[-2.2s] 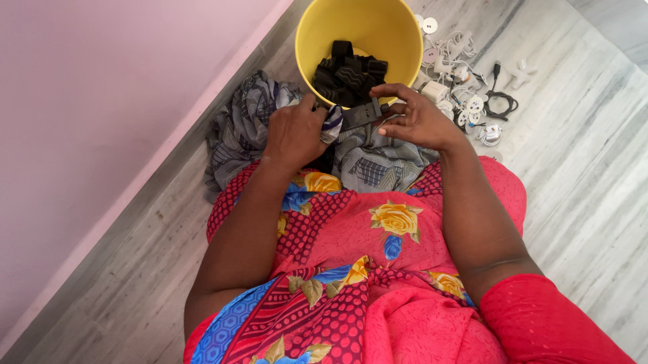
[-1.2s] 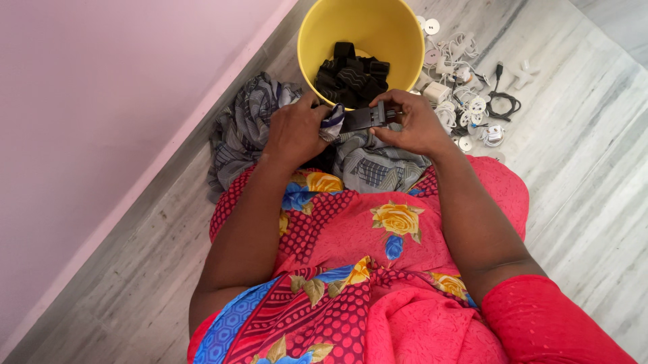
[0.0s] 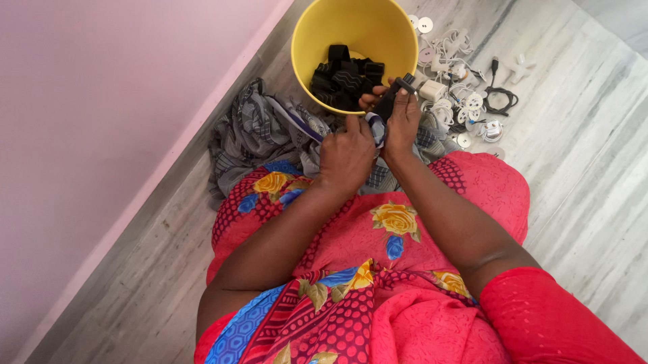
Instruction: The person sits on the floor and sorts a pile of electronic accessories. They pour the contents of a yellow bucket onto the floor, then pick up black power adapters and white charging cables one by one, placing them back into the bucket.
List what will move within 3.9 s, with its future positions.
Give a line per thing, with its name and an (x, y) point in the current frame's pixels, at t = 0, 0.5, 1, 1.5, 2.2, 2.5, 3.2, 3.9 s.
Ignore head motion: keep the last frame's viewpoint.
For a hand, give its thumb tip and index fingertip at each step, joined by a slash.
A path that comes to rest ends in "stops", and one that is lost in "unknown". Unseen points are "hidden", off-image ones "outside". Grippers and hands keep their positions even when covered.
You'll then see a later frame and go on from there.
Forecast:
black adapter-like holder with strap: (391, 99) (394, 98) (384, 104) (390, 101) (370, 104) (369, 106) stops
grey patterned cloth: (299, 136) (300, 138) (294, 136) (296, 135) (339, 132) stops
left hand: (361, 142)/(357, 128) (367, 142)/(361, 130) (357, 140)/(349, 133) (363, 135)/(357, 130) (344, 142)/(334, 109) (340, 143)/(334, 112) (332, 144)/(327, 117) (334, 143)/(326, 118)
right hand: (405, 89)/(390, 82) (407, 88)/(389, 86) (422, 85)/(374, 92) (419, 86)/(371, 88) (413, 87)/(390, 73) (399, 101)/(396, 85) (398, 95)/(394, 100) (395, 102)/(393, 96)

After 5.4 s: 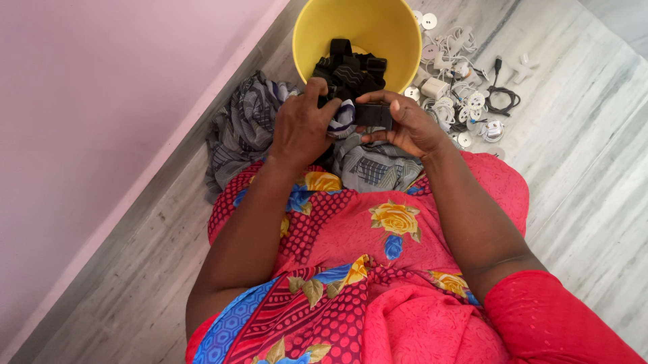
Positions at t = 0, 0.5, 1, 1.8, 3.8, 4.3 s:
black adapter-like holder with strap: (373, 115) (372, 120) (391, 102) (403, 97) (378, 71) (378, 71)
grey patterned cloth: (340, 127) (335, 117) (298, 126) (328, 115) (339, 135) (337, 134)
left hand: (335, 126)/(337, 102) (336, 123)/(336, 93) (366, 155)/(381, 122) (326, 123)/(334, 93) (326, 119)/(313, 108) (328, 123)/(317, 110)
right hand: (401, 103)/(362, 100) (382, 134)/(358, 100) (430, 77)/(388, 85) (441, 66)/(408, 75) (224, 359)/(212, 338) (247, 345)/(229, 332)

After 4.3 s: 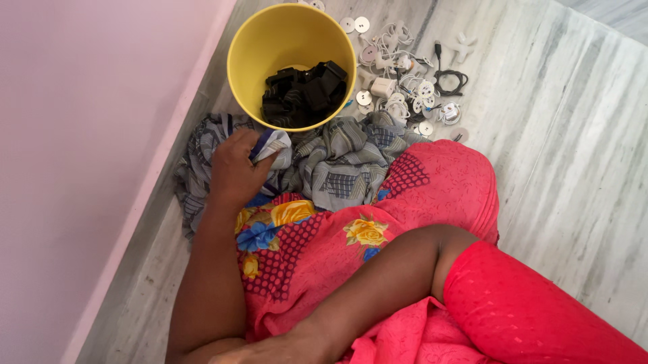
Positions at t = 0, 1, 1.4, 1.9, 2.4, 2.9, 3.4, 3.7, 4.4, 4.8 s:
grey patterned cloth: (289, 160) (287, 164) (281, 165) (282, 166) (278, 164) (281, 165) (252, 162) (289, 167) (249, 160) (247, 160)
coiled white charging cable: (397, 106) (407, 82) (409, 76) (405, 80) (332, 129) (371, 99) (323, 128) (332, 123) (321, 133) (321, 134)
left hand: (278, 151)/(263, 142) (279, 140)/(272, 134) (273, 132)/(269, 132) (276, 135)/(270, 133) (256, 125)/(269, 125) (263, 127)/(269, 132) (320, 150)/(318, 134) (289, 137)/(276, 128) (316, 159)/(328, 150) (323, 156)/(312, 148)
right hand: outside (403, 117)/(401, 106) (417, 84)/(424, 75) (409, 80)/(416, 73) (348, 128)/(351, 122) (368, 95)/(371, 89) (337, 118)/(333, 115) (348, 116)/(342, 103) (336, 128)/(334, 112) (328, 133)/(332, 117)

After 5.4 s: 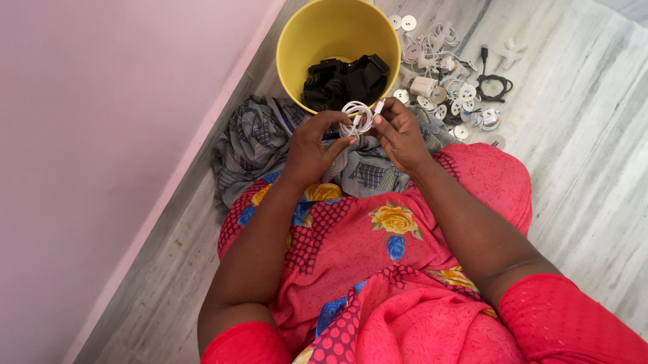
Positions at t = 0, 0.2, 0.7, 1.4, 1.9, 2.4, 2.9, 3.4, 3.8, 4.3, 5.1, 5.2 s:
grey patterned cloth: (286, 144) (287, 144) (287, 144) (287, 143) (331, 155) (327, 154) (284, 143) (287, 142) (289, 140) (281, 141) (329, 150) (335, 147)
coiled white charging cable: (357, 118) (362, 121) (360, 124) (363, 128) (359, 134) (354, 144) (365, 131) (363, 137) (363, 133) (358, 139) (337, 50) (337, 50)
left hand: (355, 142)/(347, 120) (356, 143)/(354, 132) (354, 146)/(355, 136) (354, 140)/(351, 130) (339, 126)/(335, 121) (332, 123)/(326, 115) (354, 144)/(353, 136) (352, 138)/(356, 130) (348, 144)/(354, 128) (347, 142)/(346, 124) (328, 118)/(321, 99) (335, 121)/(327, 100)
right hand: (377, 115)/(374, 105) (380, 113)/(374, 104) (376, 116)/(373, 107) (374, 123)/(363, 120) (368, 138)/(364, 138) (358, 145)/(364, 147) (368, 133)/(370, 138) (368, 134)/(380, 141) (366, 133)/(379, 138) (363, 141)/(368, 140) (336, 169)/(330, 147) (344, 150)/(333, 147)

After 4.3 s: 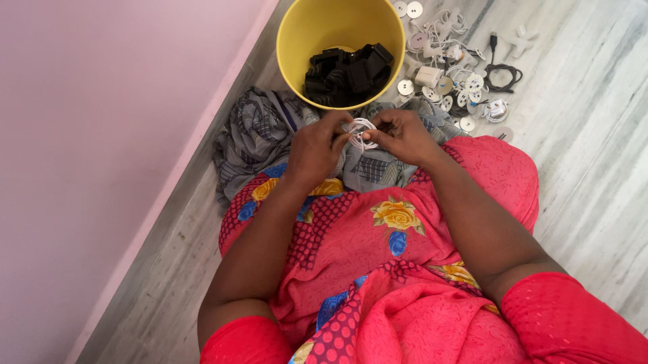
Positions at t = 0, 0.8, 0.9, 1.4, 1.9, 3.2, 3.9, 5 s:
grey patterned cloth: (283, 135) (331, 144) (338, 141) (333, 134) (346, 141) (332, 132) (326, 143) (300, 147)
coiled white charging cable: (361, 133) (338, 44) stops
coiled black USB cable: (502, 76) (502, 76) (502, 76) (502, 76) (502, 76) (516, 72) (463, 52) (378, 103)
left hand: (350, 136)/(349, 118) (331, 112)/(324, 92) (338, 115)/(330, 93) (377, 176)/(366, 177) (323, 125)/(322, 143) (254, 102)/(264, 95) (276, 106)/(289, 103) (355, 144)/(353, 112)
right hand: (366, 135)/(371, 134) (339, 164)/(333, 142) (347, 144)/(336, 141) (377, 116)/(372, 121) (372, 111)/(368, 120) (488, 88)/(504, 73) (460, 57)/(462, 52) (391, 95)/(376, 87)

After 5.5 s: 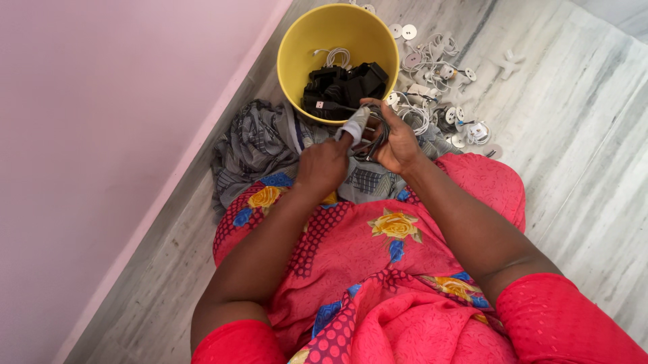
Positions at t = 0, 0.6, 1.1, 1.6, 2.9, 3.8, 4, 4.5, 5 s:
grey patterned cloth: (296, 150) (305, 151) (304, 149) (301, 149) (335, 159) (349, 143) (351, 144) stops
coiled black USB cable: (372, 131) (371, 128) (378, 134) (378, 135) (353, 110) (403, 110) (369, 69) (359, 52) (359, 52)
left hand: (341, 152)/(348, 137) (356, 161)/(362, 155) (353, 155)/(359, 148) (354, 151)/(355, 145) (336, 119)/(343, 127) (353, 150)/(347, 121) (349, 148)/(340, 119) (350, 151)/(341, 120) (355, 159)/(350, 136)
right hand: (388, 103)/(363, 103) (399, 97)/(356, 111) (408, 95)/(359, 112) (410, 92)/(360, 112) (375, 112)/(367, 96) (411, 100)/(414, 87) (401, 100)/(413, 64) (419, 141)/(413, 121) (433, 90)/(436, 83)

